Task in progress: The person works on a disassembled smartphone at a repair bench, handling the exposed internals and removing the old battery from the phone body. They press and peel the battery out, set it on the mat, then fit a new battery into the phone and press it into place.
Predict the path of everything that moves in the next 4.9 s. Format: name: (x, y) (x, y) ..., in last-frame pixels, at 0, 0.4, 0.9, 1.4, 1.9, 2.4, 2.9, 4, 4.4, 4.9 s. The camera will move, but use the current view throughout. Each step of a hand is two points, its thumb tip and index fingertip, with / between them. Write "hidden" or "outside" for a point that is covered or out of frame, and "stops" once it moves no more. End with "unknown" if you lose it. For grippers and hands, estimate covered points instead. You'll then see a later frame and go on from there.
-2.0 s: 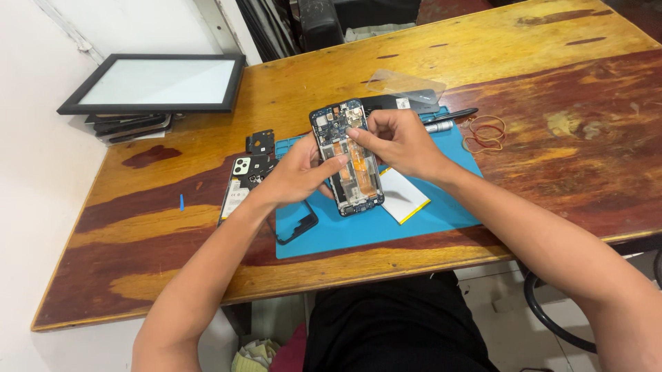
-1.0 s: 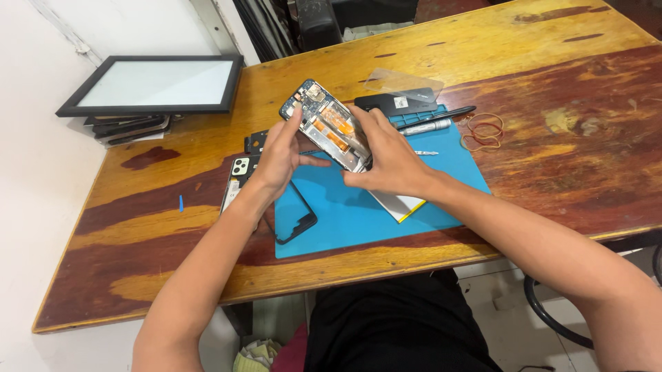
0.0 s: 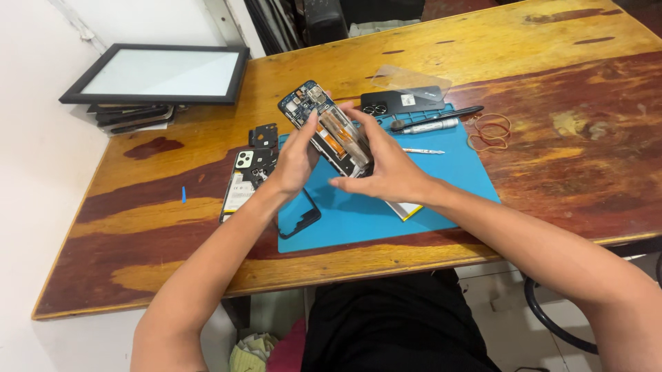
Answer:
open smartphone body with exposed internals: (327, 130) (265, 112) (274, 119) (287, 121) (272, 114) (291, 128) (310, 142) (331, 163) stops
left hand: (312, 110)/(348, 103) (240, 85)/(271, 58) (270, 102)/(284, 68) (268, 108)/(300, 71) (206, 88)/(278, 63) (254, 95)/(298, 81) (263, 102)/(332, 103) (295, 114)/(361, 133) (295, 115)/(364, 132) (330, 125)/(364, 137)
right hand: (334, 187)/(344, 109) (346, 161)/(344, 123) (363, 163)/(373, 153) (386, 201)/(390, 155) (356, 159)/(353, 140) (354, 165)/(332, 155) (339, 175)/(324, 120) (363, 121)/(355, 114) stops

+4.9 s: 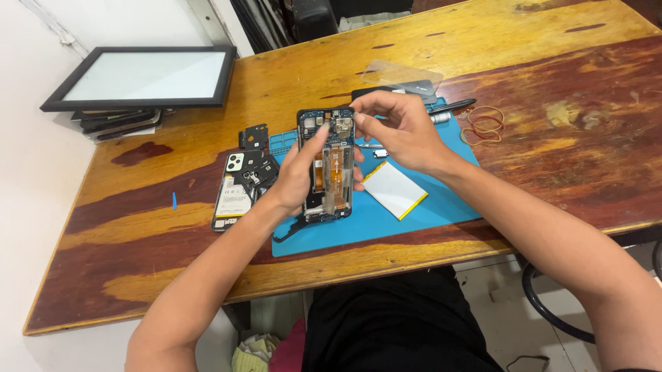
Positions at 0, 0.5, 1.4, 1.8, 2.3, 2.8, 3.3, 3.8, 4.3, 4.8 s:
open smartphone body with exposed internals: (327, 164) (332, 167) (338, 166) (317, 152) (307, 143) (313, 142) (319, 148) (302, 137) (288, 129) (288, 128)
white battery with yellow edges: (395, 190) (395, 190) (395, 190) (395, 190) (395, 192) (393, 171) (377, 134) (420, 110) (358, 191) (376, 184)
left hand: (321, 124)/(357, 134) (339, 131)/(360, 140) (330, 120)/(360, 136) (306, 103)/(325, 112) (290, 101)/(299, 103) (290, 103)/(299, 102) (299, 106)/(308, 107) (278, 95)/(291, 99) (263, 79)/(276, 83) (264, 82)/(274, 86)
right hand: (358, 121)/(349, 115) (353, 126)/(351, 125) (346, 134)/(347, 135) (357, 135)/(375, 143) (386, 204)/(393, 155) (397, 184)/(391, 157) (368, 127)/(363, 113) (398, 101)/(398, 85) (330, 195)/(336, 177) (373, 146)/(375, 139)

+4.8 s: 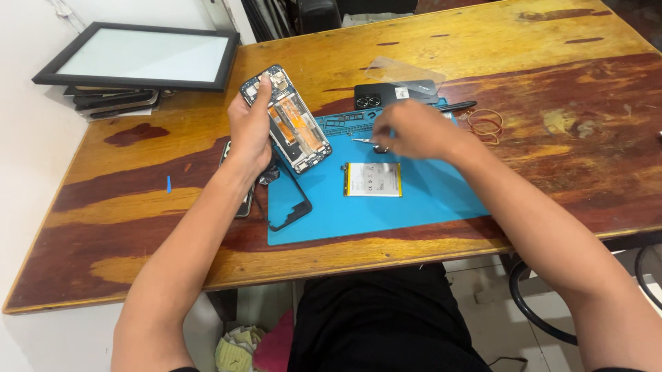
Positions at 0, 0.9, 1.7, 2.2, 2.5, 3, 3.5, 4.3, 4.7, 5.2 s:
open smartphone body with exposed internals: (288, 119) (294, 121) (310, 113) (314, 103) (316, 104) (314, 99) (312, 98) (310, 96) (287, 83) (266, 82)
white battery with yellow edges: (373, 180) (373, 180) (373, 180) (373, 180) (373, 180) (373, 180) (373, 180) (373, 180) (373, 180) (382, 169)
small black and silver speaker module: (381, 149) (379, 152) (338, 152) (341, 145) (346, 150) (350, 134) (346, 129) (344, 125) hidden hidden
left hand: (266, 71)/(276, 75) (286, 73)/(294, 79) (314, 123)/(296, 91) (334, 134)/(313, 92) (337, 145)/(308, 89) (337, 143)/(306, 86) (333, 134)/(309, 86) (335, 134)/(304, 85) (326, 119)/(278, 70) (305, 103)/(253, 68)
right hand: (371, 143)/(373, 136) (378, 160)/(376, 150) (340, 147)/(338, 140) (349, 141)/(350, 133) (349, 146)/(350, 138) (345, 147)/(368, 118) (347, 139)/(355, 120) (348, 132)/(366, 113) (345, 145)/(357, 147) (362, 167)/(364, 150)

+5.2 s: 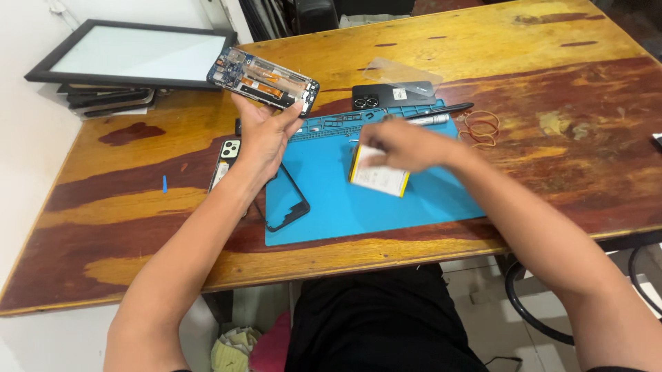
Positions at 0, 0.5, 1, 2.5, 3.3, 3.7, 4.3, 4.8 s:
open smartphone body with exposed internals: (264, 82) (280, 90) (295, 96) (346, 178) (356, 181) stops
white battery with yellow edges: (380, 169) (419, 122) (426, 120) stops
left hand: (303, 103)/(250, 68) (312, 119)/(264, 72) (311, 117)/(287, 85) (327, 212)/(325, 157) (368, 206)/(373, 163) (366, 205)/(379, 194) (363, 201)/(382, 194) (368, 205)/(381, 196)
right hand: (359, 168)/(362, 150) (391, 109)/(386, 100) (362, 105)/(363, 98) (388, 184)/(380, 157) (395, 187)/(385, 157) (391, 193)/(379, 156) (394, 199)/(380, 158) (407, 187)/(389, 156)

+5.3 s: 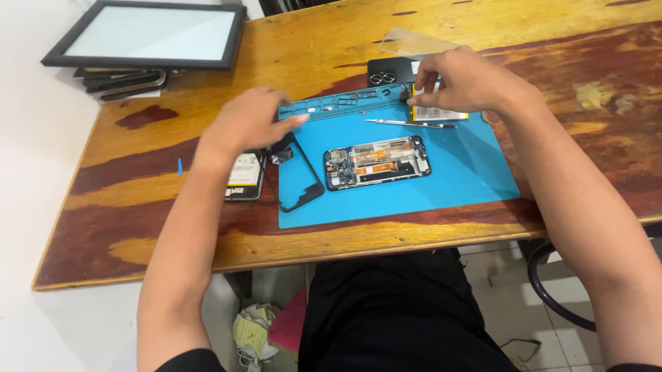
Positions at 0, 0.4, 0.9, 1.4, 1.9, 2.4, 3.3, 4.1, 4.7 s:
white battery with yellow edges: (439, 106) (440, 106) (438, 110) (431, 111) (439, 103) (439, 102) (381, 129) (383, 157) (385, 161)
black plastic phone midframe: (294, 172) (290, 173) (306, 146) (356, 83) (319, 80) (284, 101) (289, 108) stops
left hand: (315, 117)/(294, 102) (301, 137)/(286, 127) (293, 102)/(289, 88) (317, 85)/(316, 69) (290, 71)/(301, 57) (262, 85)/(266, 80) (359, 205)/(363, 181) (359, 204)/(343, 175) (366, 192)/(362, 165)
right hand: (412, 105)/(424, 88) (416, 104)/(425, 86) (404, 103)/(413, 91) (405, 74)/(387, 44) (420, 90)/(410, 70) (426, 104)/(428, 78) (369, 110)/(368, 109) (365, 140)/(368, 140) (369, 147)/(369, 146)

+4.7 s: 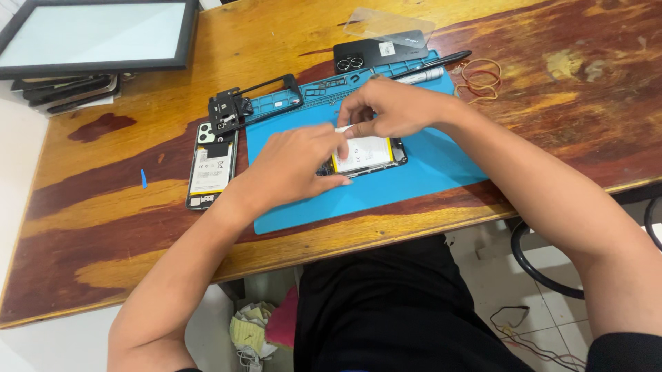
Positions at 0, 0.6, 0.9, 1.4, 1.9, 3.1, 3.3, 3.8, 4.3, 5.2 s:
left hand: (346, 183)/(339, 156) (330, 146)/(335, 128) (329, 134)/(344, 125) (329, 135)/(346, 121) (323, 133)/(322, 117) (346, 170)/(345, 137) (345, 171)/(342, 138) (339, 176)/(338, 132) (325, 191)/(324, 132) (332, 192)/(328, 149)
right hand: (345, 137)/(346, 135) (367, 139)/(341, 132) (374, 138)/(340, 126) (372, 146)/(337, 125) (378, 160)/(345, 125) (387, 162)/(359, 128) (387, 162)/(361, 127) (379, 163)/(357, 127) (357, 176)/(336, 141) (370, 176)/(361, 158)

